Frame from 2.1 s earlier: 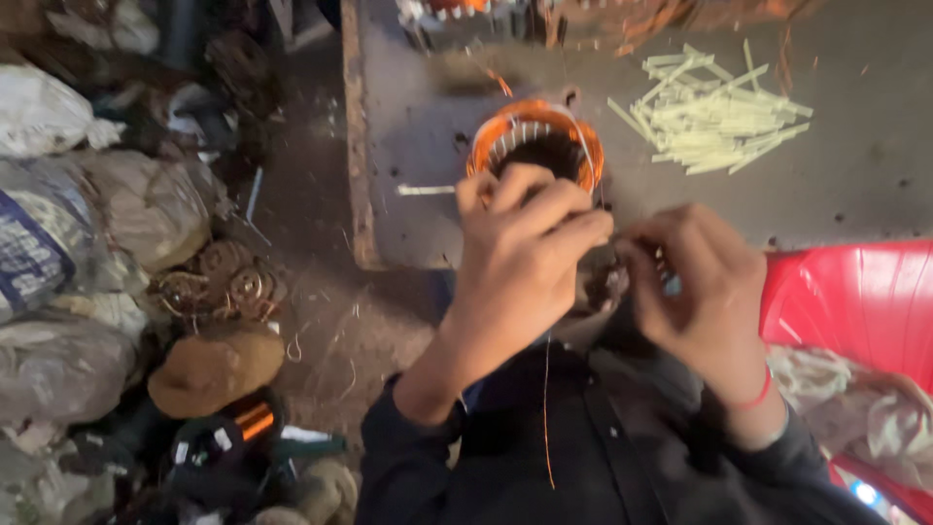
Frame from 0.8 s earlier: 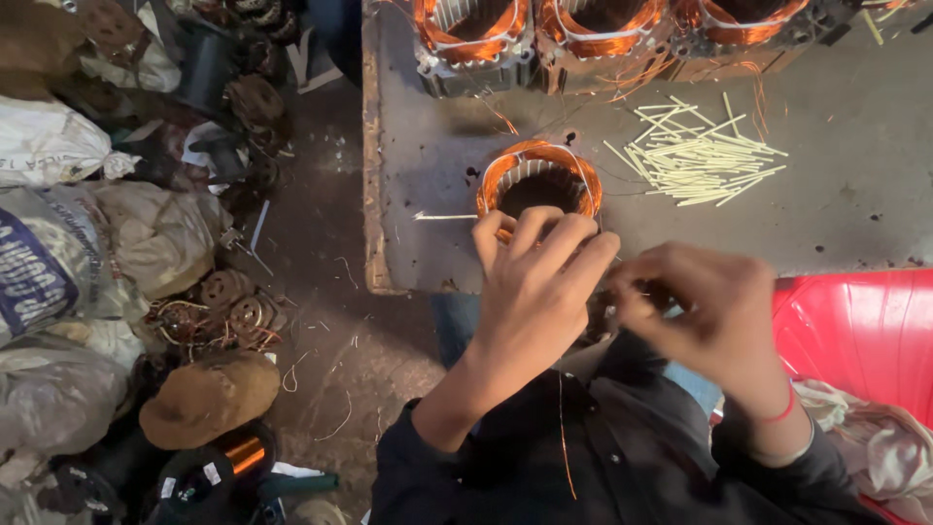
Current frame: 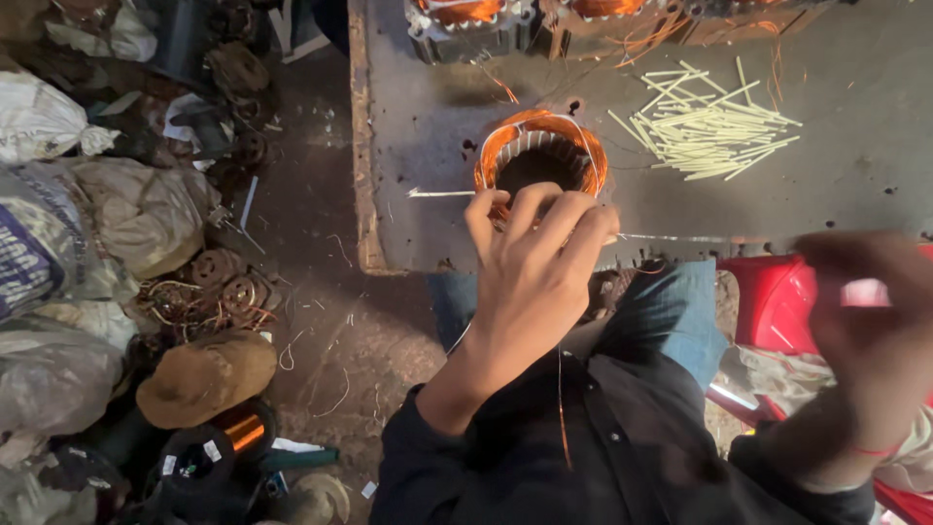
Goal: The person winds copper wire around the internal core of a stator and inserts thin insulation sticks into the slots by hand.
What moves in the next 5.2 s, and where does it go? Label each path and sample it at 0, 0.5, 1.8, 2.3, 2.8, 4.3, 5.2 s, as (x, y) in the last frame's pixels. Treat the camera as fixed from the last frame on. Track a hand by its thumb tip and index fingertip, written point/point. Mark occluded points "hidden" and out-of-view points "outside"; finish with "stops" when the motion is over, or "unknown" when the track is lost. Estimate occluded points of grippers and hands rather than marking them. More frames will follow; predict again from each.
copper-wound stator: (539, 165) (545, 165) (543, 165) (547, 161) (541, 162) (545, 171) (558, 160)
left hand: (593, 231)/(607, 224) (619, 242)/(624, 229) (606, 241)/(620, 232) (617, 247)/(629, 215) (611, 248)/(623, 233) (619, 266)/(637, 244) (595, 245)/(600, 214)
right hand: (831, 280)/(805, 243) (658, 247)/(659, 235) (642, 260)/(641, 255) (857, 262)/(868, 250) (649, 267)/(654, 257) (640, 278)/(647, 268) (639, 248)/(655, 246)

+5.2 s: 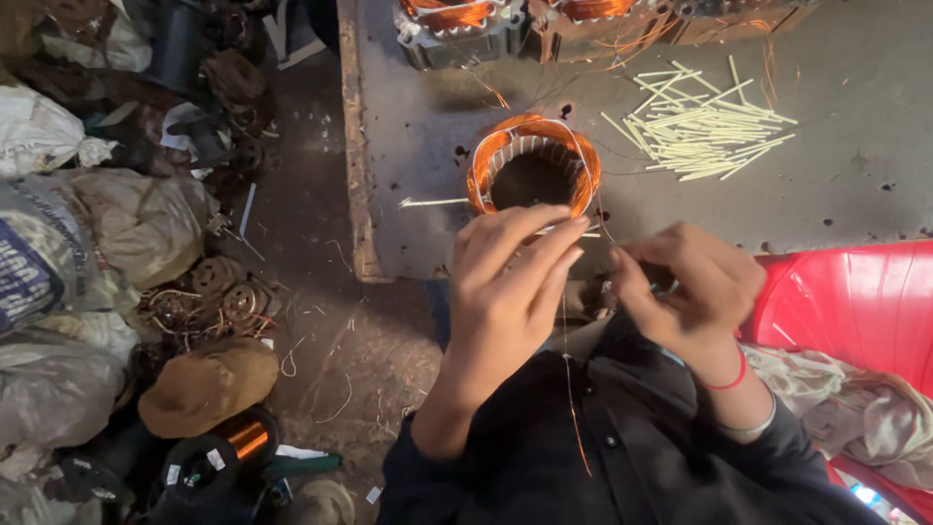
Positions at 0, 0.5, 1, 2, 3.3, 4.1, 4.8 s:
thin pale yellow insulation stick: hidden hidden hidden (862, 155) (736, 363) (715, 357) (710, 345)
left hand: (577, 253)/(579, 223) (437, 222)/(423, 213) (474, 266)/(427, 222) (564, 358)/(539, 362) (626, 355)/(626, 342) stops
right hand: (623, 253)/(639, 251) (622, 247)/(620, 214) (595, 316)/(578, 301) (862, 177)/(867, 182) (714, 370)/(712, 349) (696, 363)/(695, 342) (689, 355)/(683, 342)

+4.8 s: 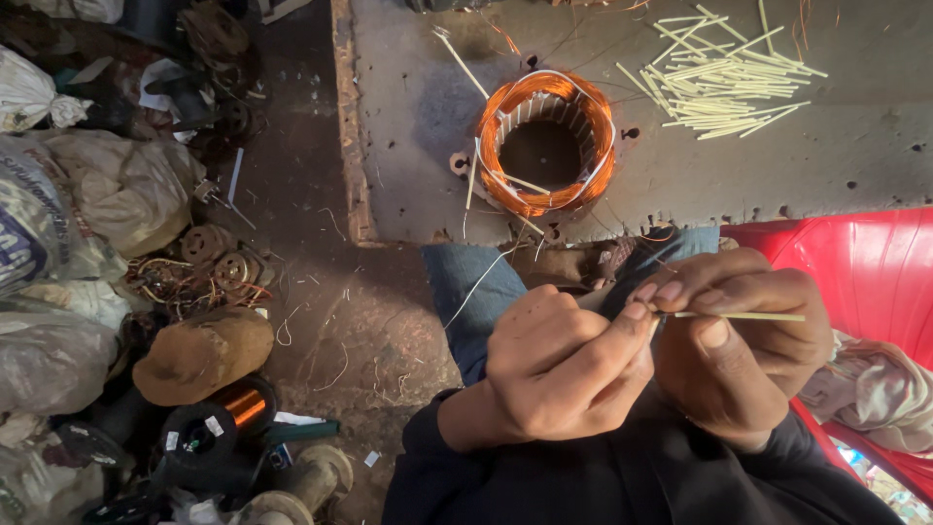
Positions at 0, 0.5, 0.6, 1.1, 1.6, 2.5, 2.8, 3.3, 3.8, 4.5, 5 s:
thin pale yellow insulation stick: (741, 315) (719, 310) (712, 304) (676, 316) (574, 296) (552, 238) (545, 220) (565, 214) (577, 224) stops
left hand: (641, 321)/(647, 311) (638, 325)/(648, 318) (632, 320)/(633, 314) (603, 307)/(595, 294) (576, 334)/(580, 329) (549, 236)/(525, 233) (570, 246)/(552, 234) (605, 233)/(595, 217) (583, 270)/(575, 268) (594, 78)/(596, 67) (586, 63)/(597, 83)
right hand: (714, 325)/(707, 311) (700, 323)/(686, 309) (695, 322)/(681, 307) (645, 317)/(643, 304) (635, 460)/(673, 446) (772, 137)/(773, 130) (586, 181)/(595, 182) (749, 123)/(758, 143) (789, 303)/(798, 260) (621, 127)/(628, 129) (621, 125)/(631, 138)

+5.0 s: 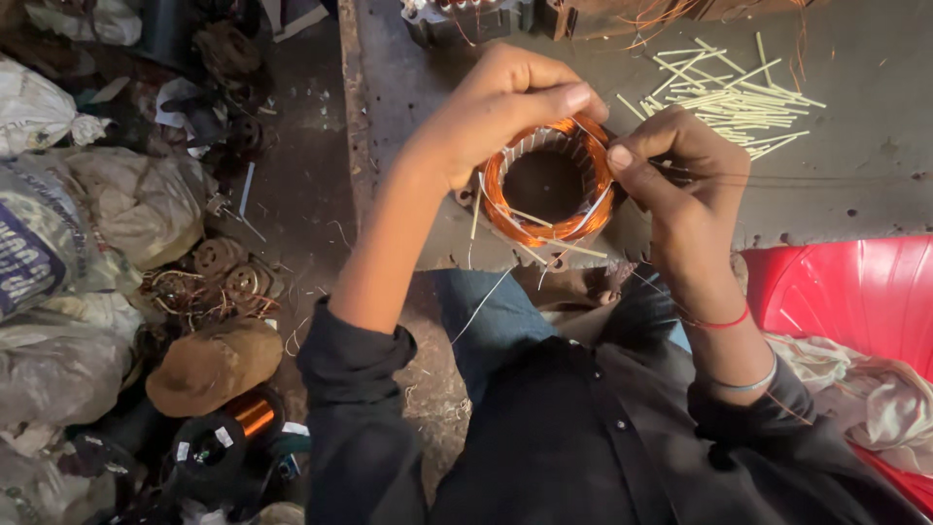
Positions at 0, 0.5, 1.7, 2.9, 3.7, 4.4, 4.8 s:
left hand: (584, 97)/(595, 114) (614, 92)/(584, 116) (591, 242)/(610, 224) (592, 275)/(641, 252) (593, 279)/(605, 262) (583, 269)/(593, 254) (578, 271)/(593, 248)
right hand: (619, 156)/(628, 168) (622, 166)/(631, 177) (753, 310)/(775, 301) (666, 311)/(670, 309) (633, 282)/(632, 271) (643, 291)/(638, 281) (617, 285)/(618, 283)

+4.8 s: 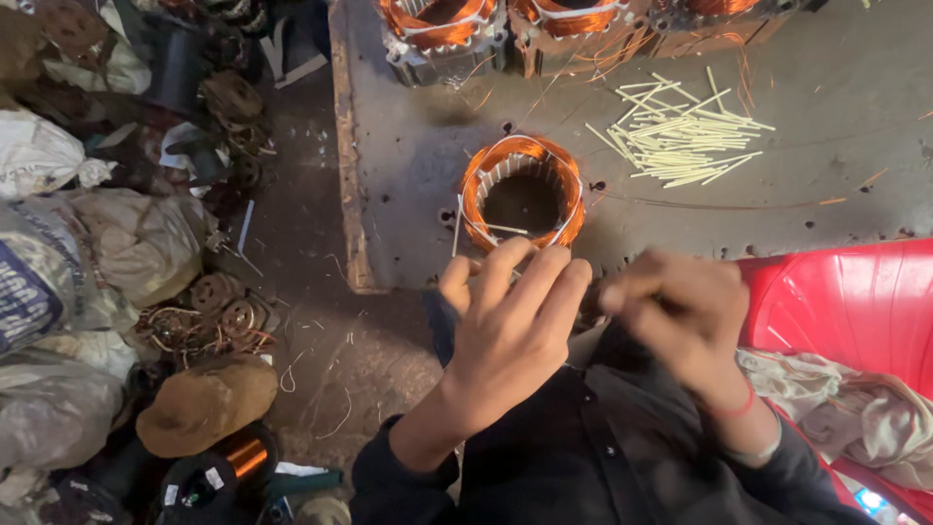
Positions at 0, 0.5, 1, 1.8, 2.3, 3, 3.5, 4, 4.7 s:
left hand: (567, 283)/(579, 261) (566, 284)/(577, 265) (568, 287)/(579, 268) (560, 286)/(579, 276) (576, 293)/(594, 283) (574, 296)/(592, 281) (587, 284)/(595, 284) (598, 296)/(602, 282) (604, 309)/(611, 291)
right hand: (604, 296)/(605, 294) (607, 297)/(600, 291) (613, 301)/(609, 296) (723, 321)/(693, 294) (614, 291)/(619, 278) (620, 285)/(627, 288) (708, 323)/(700, 314) (619, 303)/(630, 283) (637, 310)/(634, 300)

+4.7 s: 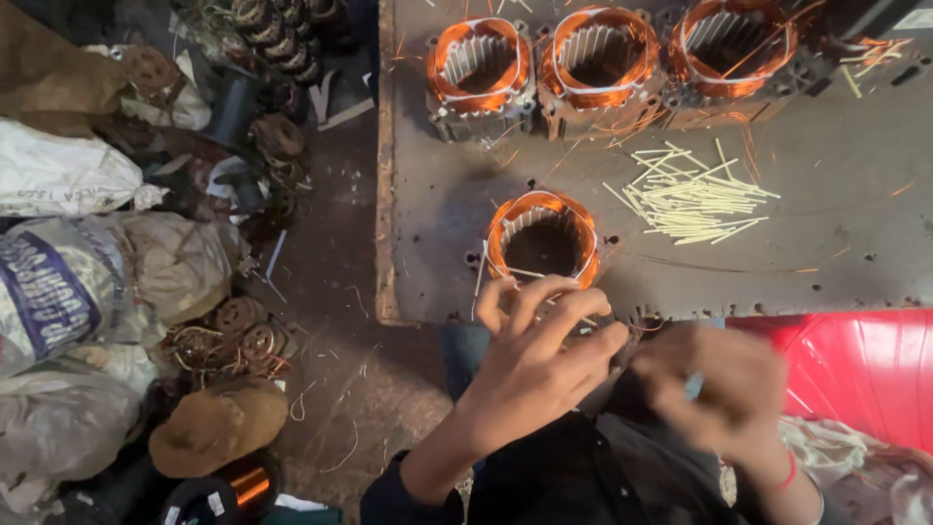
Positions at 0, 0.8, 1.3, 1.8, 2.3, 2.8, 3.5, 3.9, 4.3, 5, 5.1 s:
copper-wound stator: (542, 244) (540, 231) (535, 241) (535, 241) (535, 241) (535, 242) (518, 247) (528, 230) stops
thin pale yellow insulation stick: hidden (586, 306) (571, 307) (571, 307) (561, 306) (464, 259) stops
thin pale yellow insulation stick: hidden hidden hidden hidden hidden hidden hidden hidden hidden (800, 202) (855, 196)
left hand: (610, 348)/(617, 331) (611, 348)/(623, 329) (574, 359)/(589, 353) (528, 378)/(539, 383) (572, 397)/(584, 406) (550, 373)/(553, 368) (497, 348)/(465, 304) (517, 322)/(512, 313) (531, 322)/(547, 307) (555, 393)/(545, 394) (578, 416)/(555, 417)
right hand: (641, 351)/(639, 341) (629, 339)/(641, 338) (638, 310)/(642, 297) (684, 271)/(704, 256) (609, 324)/(613, 324) (674, 328)/(642, 342) (579, 362)/(587, 340) (777, 280)/(776, 278) (772, 232)/(773, 230) (832, 227)/(831, 217) (866, 234)/(862, 227)

